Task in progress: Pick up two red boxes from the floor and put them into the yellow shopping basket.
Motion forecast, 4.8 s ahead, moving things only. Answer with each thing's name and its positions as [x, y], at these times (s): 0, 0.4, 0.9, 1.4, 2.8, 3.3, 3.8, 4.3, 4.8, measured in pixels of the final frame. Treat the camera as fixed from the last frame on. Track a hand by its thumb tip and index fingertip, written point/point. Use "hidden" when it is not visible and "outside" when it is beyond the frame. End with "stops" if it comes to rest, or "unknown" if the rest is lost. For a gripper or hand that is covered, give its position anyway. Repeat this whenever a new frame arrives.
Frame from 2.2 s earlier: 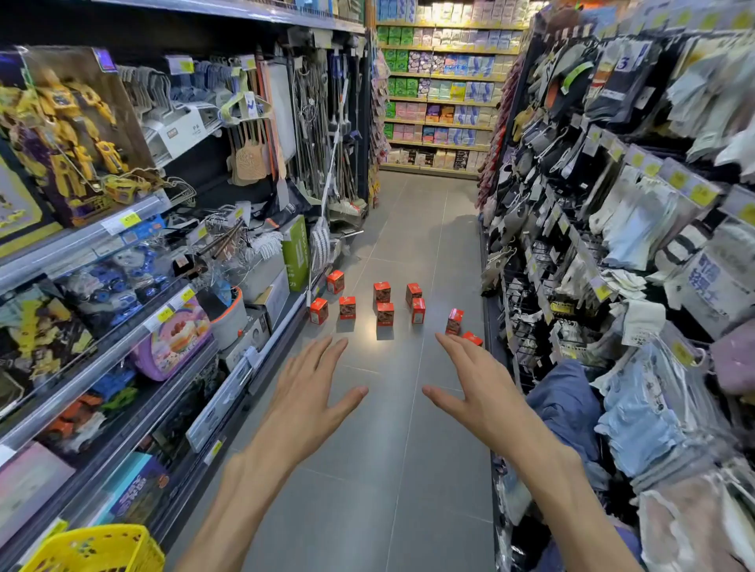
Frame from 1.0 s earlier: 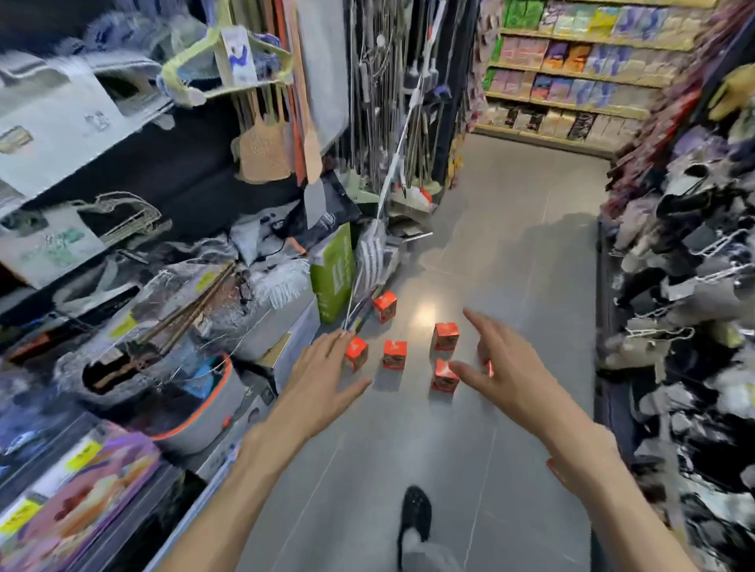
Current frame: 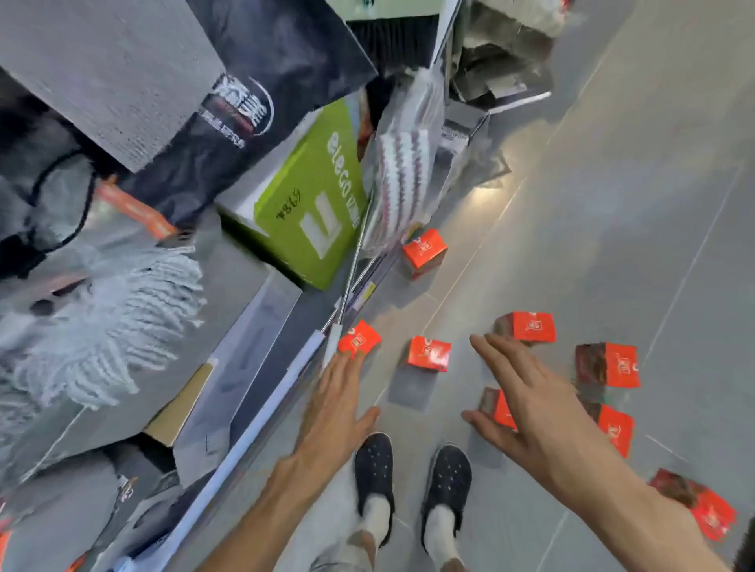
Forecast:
small red box: [360, 340] [360, 340] [372, 344] [376, 365] hidden hidden hidden hidden hidden
left hand: [378, 405]/[358, 348] [381, 356]/[361, 322] [374, 366]/[361, 338] [377, 385]/[367, 349] unknown
right hand: [463, 410]/[477, 338] [424, 364]/[426, 323] [423, 371]/[428, 331] [426, 377]/[426, 335] unknown

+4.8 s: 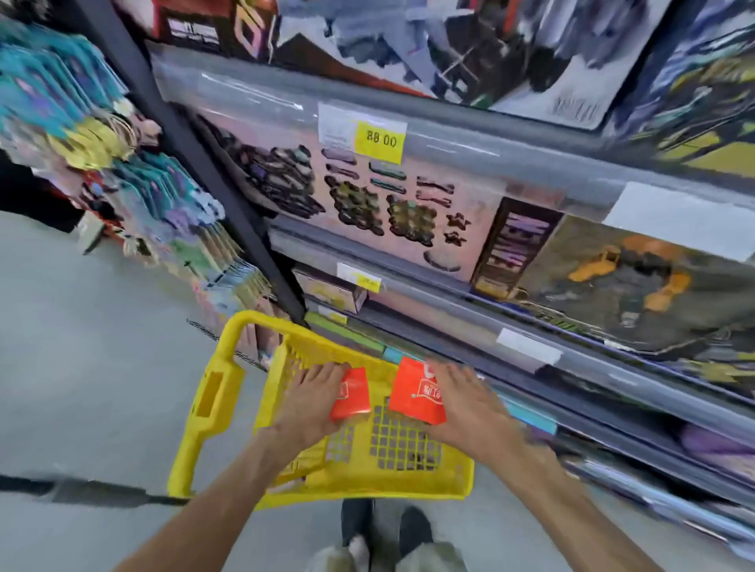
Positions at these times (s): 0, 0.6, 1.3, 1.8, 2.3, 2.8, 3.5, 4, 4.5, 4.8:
small red box: [350, 394] [361, 381] [354, 382] [349, 384] [350, 385] [345, 388] hidden hidden hidden hidden
small red box: [418, 392] [400, 404] [390, 402] [377, 395] [374, 398] hidden hidden hidden hidden hidden
left hand: [360, 429]/[347, 376] [353, 411]/[358, 370] [341, 402]/[355, 368] [339, 405]/[348, 370] [344, 405]/[350, 369] [422, 417]/[430, 381] outside unknown
right hand: [409, 425]/[426, 361] [402, 428]/[405, 381] [388, 423]/[396, 379] [385, 421]/[387, 379] [385, 429]/[385, 383] [436, 416]/[450, 385] unknown

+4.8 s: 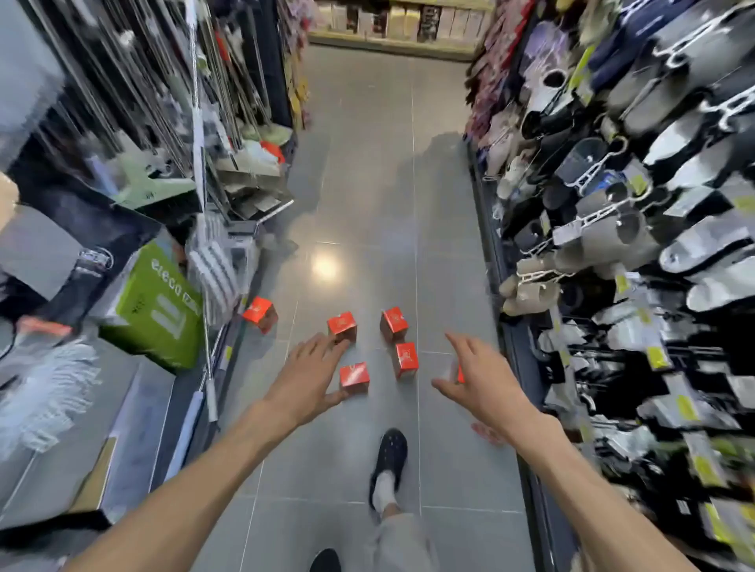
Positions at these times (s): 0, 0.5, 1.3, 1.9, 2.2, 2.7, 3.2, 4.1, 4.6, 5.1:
small red box: [354, 377] [354, 377] [359, 374] [342, 372] [339, 356] [317, 261] [190, 306] hidden hidden hidden
small red box: [406, 360] [406, 360] [406, 360] [403, 356] [395, 331] [365, 231] [273, 201] hidden hidden hidden
left hand: [347, 393]/[343, 341] [360, 355]/[354, 325] [353, 383]/[355, 360] [341, 381]/[338, 359] [338, 365]/[335, 344] [318, 276]/[310, 248] [211, 330]/[152, 283] unknown
right hand: [433, 382]/[449, 335] [408, 321]/[418, 299] [392, 356]/[402, 340] [392, 358]/[414, 347] [386, 331]/[402, 321] [369, 243]/[370, 216] [291, 227]/[241, 175] unknown

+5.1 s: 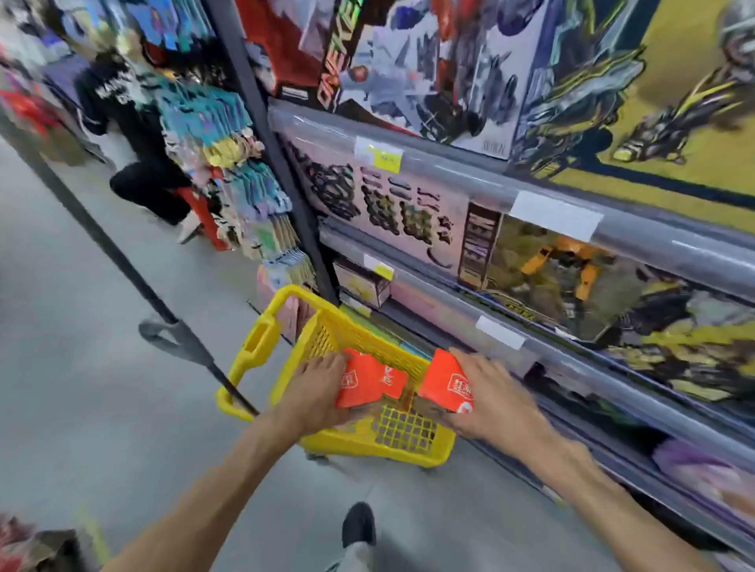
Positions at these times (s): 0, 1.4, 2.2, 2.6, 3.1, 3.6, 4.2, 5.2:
small red box: [360, 382] [354, 399] [352, 396] [337, 383] stops
small red box: [445, 387] [373, 406] [367, 404] [383, 407] stops
left hand: [369, 414]/[350, 355] [333, 396]/[346, 374] [331, 403]/[344, 373] [368, 384]/[379, 359] outside unknown
right hand: [431, 413]/[451, 347] [375, 428]/[378, 384] [366, 425]/[377, 383] [406, 412]/[420, 384] outside unknown

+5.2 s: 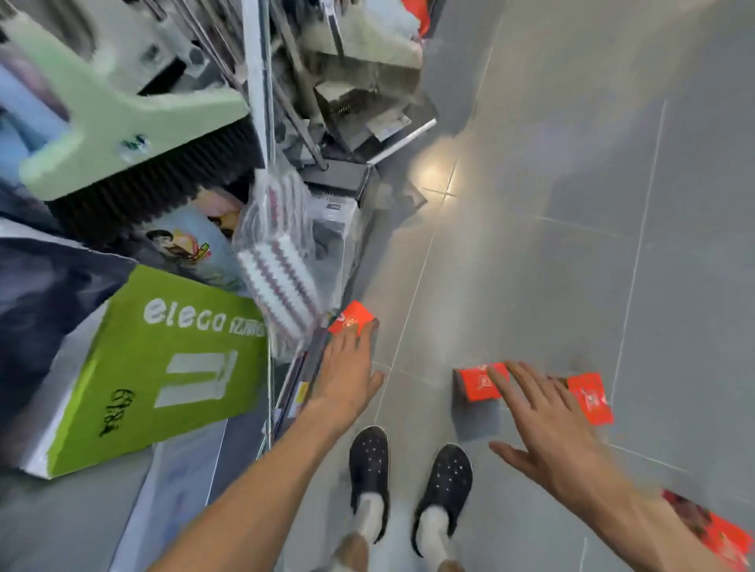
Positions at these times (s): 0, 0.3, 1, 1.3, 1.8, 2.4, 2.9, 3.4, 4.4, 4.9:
small red box: [353, 318] [353, 318] [402, 351] [402, 365] [404, 319] hidden hidden hidden hidden hidden
small red box: [479, 382] [479, 382] [479, 382] [472, 384] [514, 315] hidden hidden hidden hidden hidden
left hand: [384, 372]/[366, 321] [371, 344]/[352, 302] [394, 371]/[394, 327] [393, 383]/[398, 341] [398, 352]/[394, 279] unknown
right hand: [494, 456]/[494, 374] [459, 418]/[465, 364] [492, 407]/[481, 356] [492, 395]/[480, 367] [521, 353]/[527, 276] unknown

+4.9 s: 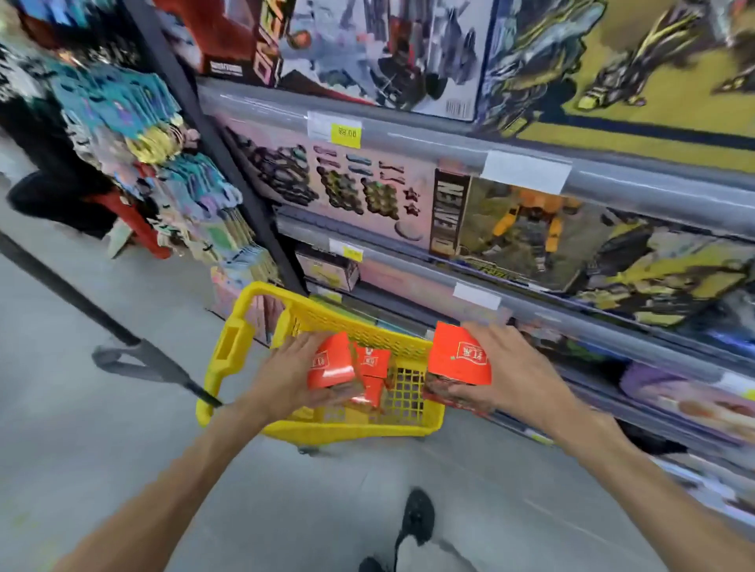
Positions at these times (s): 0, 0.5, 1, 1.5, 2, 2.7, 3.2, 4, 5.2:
small red box: [333, 367] [329, 400] [327, 411] [399, 368] [419, 370] [410, 374] [410, 374] [410, 374] hidden
small red box: [459, 364] [419, 357] [398, 367] [428, 368] [451, 382] [396, 375] [388, 389] [401, 383] hidden
left hand: [348, 392]/[332, 331] [328, 406]/[332, 366] [320, 416]/[328, 377] [389, 378]/[394, 338] [411, 382]/[419, 346] [370, 366]/[380, 345] [358, 365]/[364, 348] [425, 361]/[436, 336] unknown
right hand: [448, 389]/[467, 322] [412, 384]/[430, 342] [392, 390]/[412, 351] [422, 391]/[445, 355] [443, 405]/[466, 372] [393, 399]/[403, 361] [391, 417]/[398, 380] [452, 380]/[469, 353] unknown

